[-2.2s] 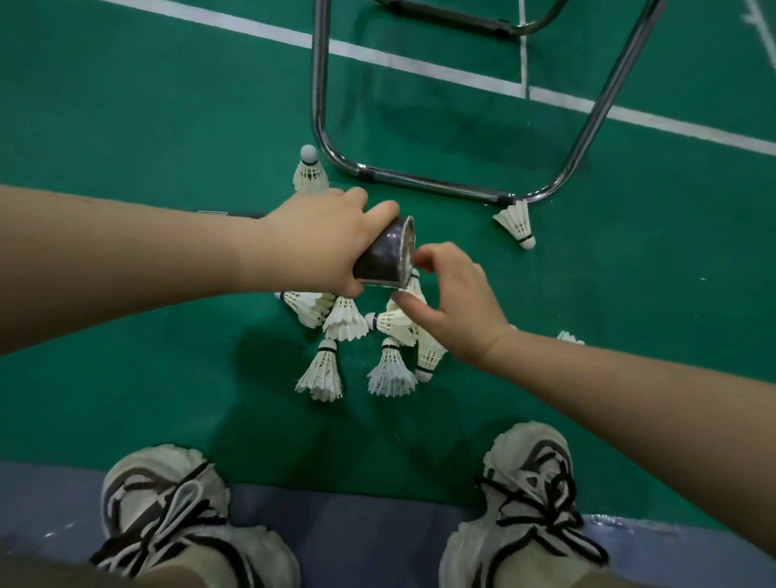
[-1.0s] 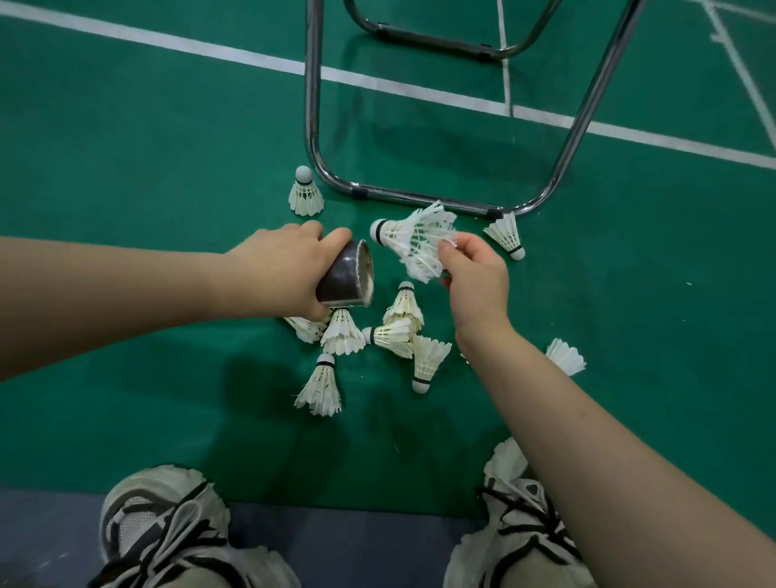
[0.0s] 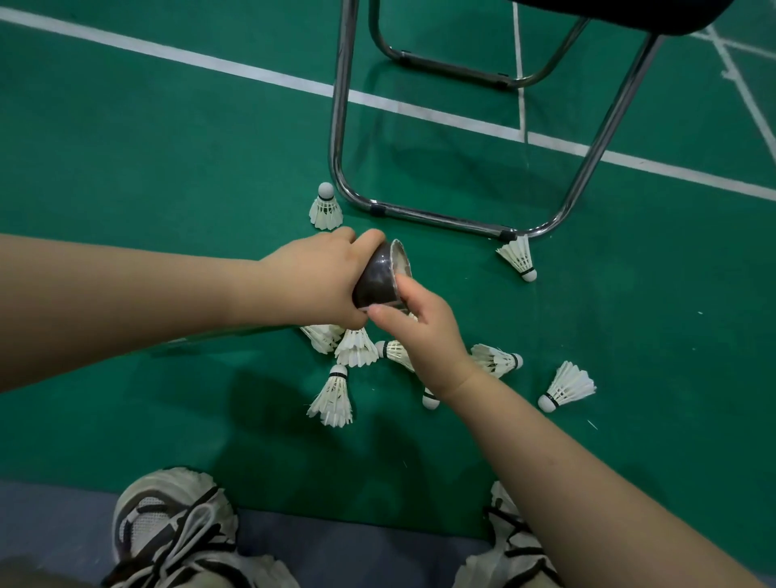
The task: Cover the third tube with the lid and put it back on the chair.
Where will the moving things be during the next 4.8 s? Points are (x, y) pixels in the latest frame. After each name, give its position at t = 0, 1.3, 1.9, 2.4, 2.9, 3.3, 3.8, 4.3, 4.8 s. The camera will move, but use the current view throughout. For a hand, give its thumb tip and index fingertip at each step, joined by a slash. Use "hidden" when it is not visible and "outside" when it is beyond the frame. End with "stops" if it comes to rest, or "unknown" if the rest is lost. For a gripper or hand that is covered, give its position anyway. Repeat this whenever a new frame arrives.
green and dark gray shuttlecock tube: (261, 306) (329, 43) (324, 52) (324, 59) (340, 158) (347, 228) (323, 207) outside hidden
left hand: (369, 313)/(377, 243) outside outside outside outside (528, 41)/outside (491, 106)/outside unknown
right hand: (370, 305)/(361, 298) outside outside outside outside outside (461, 65)/outside unknown

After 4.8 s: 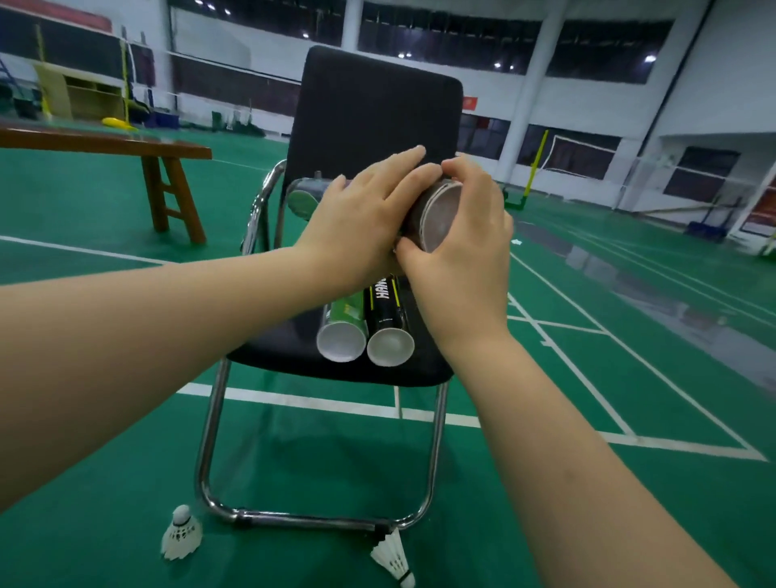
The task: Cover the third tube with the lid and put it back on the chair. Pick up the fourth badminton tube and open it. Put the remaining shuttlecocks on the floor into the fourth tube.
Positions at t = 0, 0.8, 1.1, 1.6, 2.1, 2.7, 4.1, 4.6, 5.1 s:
green and dark gray shuttlecock tube: (358, 209) (426, 283) (421, 289) (419, 299) (419, 299) (419, 299) hidden hidden hidden
translucent white tube lid: (441, 216) (434, 336) (429, 351) (429, 347) (429, 347) (429, 347) hidden hidden hidden
black and green tube with torn cardboard rim: (452, 300) (452, 300) (452, 300) (452, 300) (451, 298) (299, 277) outside outside outside
black Hangyu shuttlecock tube: (386, 309) (392, 296) (385, 296) (384, 298) (383, 297) (342, 332) stops
green and gray shuttlecock tube: (344, 313) (353, 292) (348, 291) (344, 289) (339, 292) (347, 287) stops
white feather shuttlecock: (181, 533) (181, 533) (181, 533) (181, 533) (181, 533) (181, 533) (177, 529) (187, 518) (153, 494)
left hand: (420, 248)/(428, 168) (413, 320)/(409, 303) (405, 327)/(401, 301) (399, 342)/(402, 293) (393, 359)/(402, 308) (341, 328)/(383, 250) outside/(52, 524) outside/(63, 519) outside/(102, 508)
right hand: (405, 236)/(439, 168) (430, 335)/(427, 306) (434, 357)/(427, 328) (459, 348)/(458, 296) (486, 321)/(465, 291) (390, 301)/(360, 264) (153, 518)/(167, 493) (175, 523)/(187, 509) (132, 508)/(144, 454)

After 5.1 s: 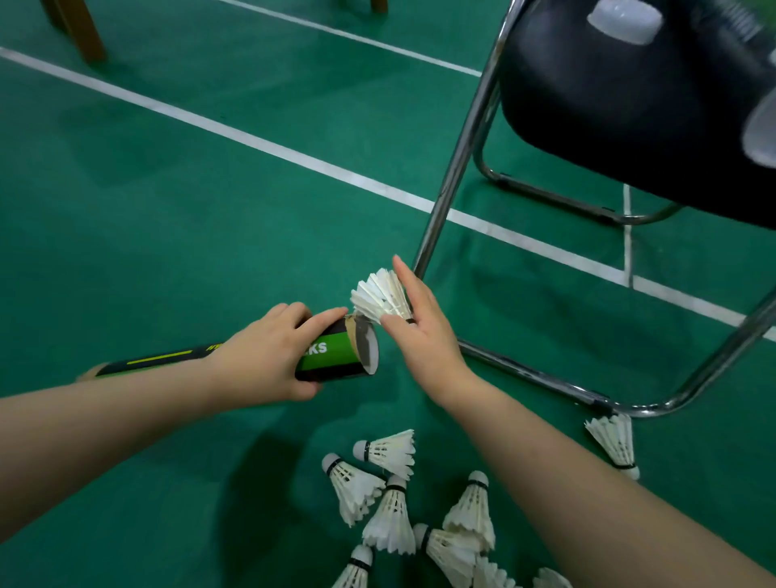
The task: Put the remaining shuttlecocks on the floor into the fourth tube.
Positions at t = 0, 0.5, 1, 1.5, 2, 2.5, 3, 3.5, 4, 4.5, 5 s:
black and green tube with torn cardboard rim: (233, 364) (277, 392) (276, 407) (203, 414) (172, 440) (192, 434) (209, 433) (189, 447) (179, 462) (162, 458) (174, 464)
white feather shuttlecock: (383, 299) (434, 337) (411, 382) hidden hidden hidden hidden hidden hidden hidden hidden
white feather shuttlecock: (388, 452) (388, 452) (388, 452) (388, 452) (386, 453) (387, 408) (356, 403) hidden hidden hidden hidden
white feather shuttlecock: (352, 486) (352, 486) (352, 486) (352, 486) (352, 486) (352, 486) (352, 486) (352, 486) (347, 485) (380, 422) (342, 410)
left hand: (325, 383)/(345, 302) (357, 408)/(379, 316) (361, 418)/(387, 323) (322, 429)/(355, 347) (291, 452)/(323, 369) (303, 445)/(333, 360) (317, 441)/(340, 353) (325, 457)/(351, 372) (291, 465)/(314, 373) (273, 461)/(295, 369) (299, 458)/(321, 361)
right hand: (381, 314)/(389, 257) (421, 328)/(452, 320) (382, 428)/(366, 385) (395, 430)/(400, 407) (397, 468)/(401, 414) (399, 409)/(414, 365) (336, 447)/(334, 437) (360, 427)/(359, 431) (338, 511)/(369, 464) (401, 431)/(409, 403) (314, 479)/(319, 435)

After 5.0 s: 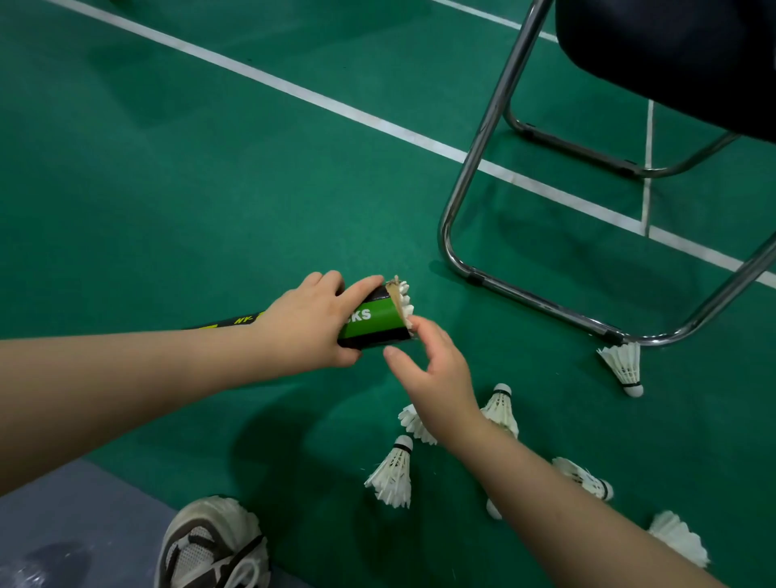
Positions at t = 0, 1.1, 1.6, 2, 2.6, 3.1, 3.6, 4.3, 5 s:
black and green tube with torn cardboard rim: (276, 331) (275, 364) (289, 361) (313, 370) (311, 367) (328, 368) (329, 359) (324, 355) (290, 388)
white feather shuttlecock: (417, 422) (423, 407) (467, 355) (444, 356) hidden hidden hidden hidden hidden
white feather shuttlecock: (500, 409) (500, 409) (500, 409) (500, 409) (500, 409) (500, 409) (504, 367) (444, 334) hidden
left hand: (364, 346)/(382, 267) (374, 385)/(396, 310) (378, 382)/(397, 306) (397, 394)/(418, 314) (407, 421)/(445, 350) (403, 395)/(429, 323) (390, 385)/(412, 314) (391, 379)/(410, 304) (363, 416)/(389, 335)
right hand: (388, 348)/(386, 321) (428, 421)/(436, 385) (485, 356)/(475, 339) (450, 350)/(467, 345) (412, 432)/(398, 391) (489, 400)/(528, 396) (486, 386)/(513, 363) (437, 363)/(431, 347) (394, 369)/(383, 383)

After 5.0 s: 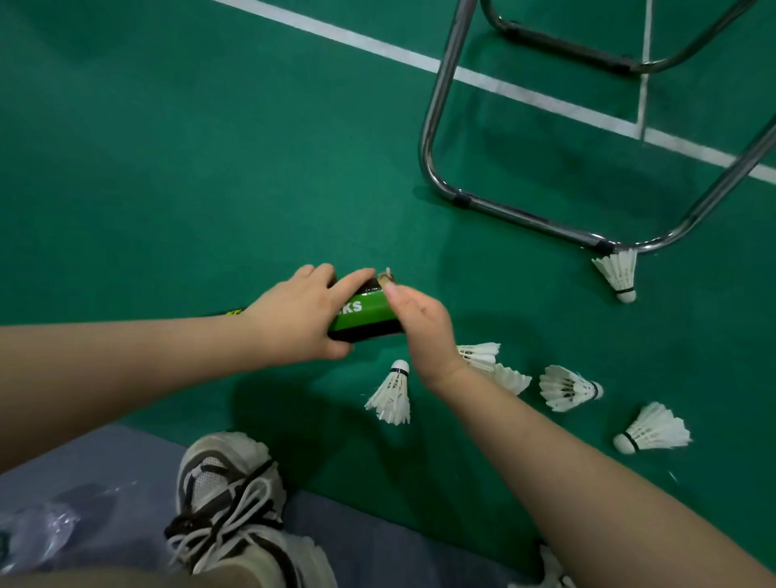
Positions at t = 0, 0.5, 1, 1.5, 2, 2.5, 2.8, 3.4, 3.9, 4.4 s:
black and green tube with torn cardboard rim: (276, 321) (263, 329) (253, 326) (267, 331) (254, 332) (331, 323) (339, 325) (344, 319) (315, 314) (338, 291)
white feather shuttlecock: (392, 394) (390, 391) (458, 302) (403, 297) hidden hidden hidden hidden hidden hidden
white feather shuttlecock: (475, 355) (475, 355) (475, 355) (475, 355) (475, 355) (475, 355) (476, 355) (468, 306) hidden hidden
left hand: (354, 341)/(372, 260) (339, 343)/(358, 256) (330, 341)/(345, 255) (355, 349)/(368, 254) (373, 375)/(412, 288) (415, 358)/(447, 283) (414, 358)/(441, 284) (406, 347)/(430, 271) (405, 364)/(446, 289) (438, 360)/(498, 282)
right hand: (378, 289)/(369, 305) (374, 413)/(401, 364) (481, 311)/(471, 302) (448, 288)/(443, 285) (398, 372)/(377, 351) (495, 322)/(492, 322) (487, 347)/(503, 331) (482, 310)/(486, 299) (437, 362)/(415, 334) (564, 347)/(557, 342)

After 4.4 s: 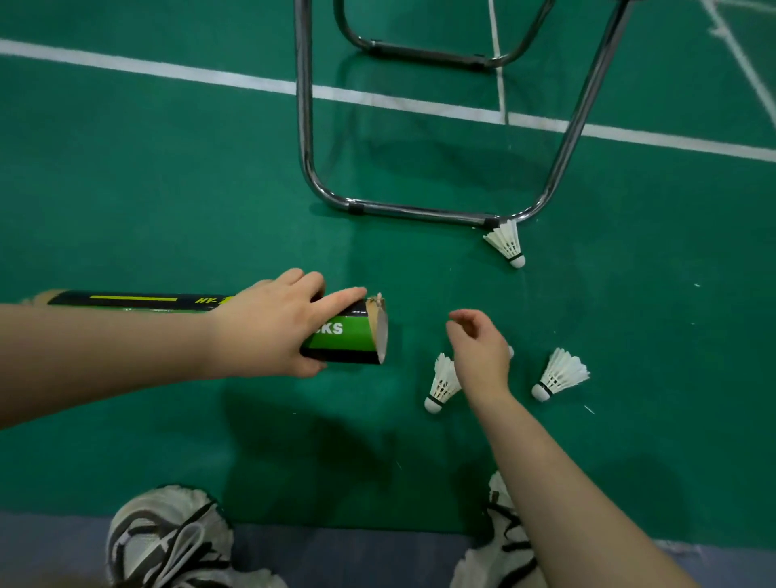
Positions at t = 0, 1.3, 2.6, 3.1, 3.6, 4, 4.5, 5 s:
black and green tube with torn cardboard rim: (212, 319) (317, 339) (395, 332) (409, 364) (409, 370) (413, 364) (426, 359) (421, 367)
white feather shuttlecock: (443, 383) (430, 325) hidden hidden hidden hidden hidden hidden
white feather shuttlecock: (509, 353) (509, 353) (509, 353) (509, 353) (525, 395) (555, 332) (524, 313) hidden
left hand: (331, 360)/(365, 277) (393, 342)/(400, 266) (490, 338)/(499, 253) (500, 359)/(503, 280) (498, 366)/(504, 289) (501, 360)/(507, 287) (511, 356)/(519, 281) (517, 376)/(528, 303)
right hand: (451, 320)/(445, 317) (432, 325)/(453, 295) (500, 335)/(483, 321) (543, 355)/(545, 336) (557, 379)/(545, 370) (576, 336)/(580, 314) (573, 295)/(549, 302) (530, 361)/(518, 356)

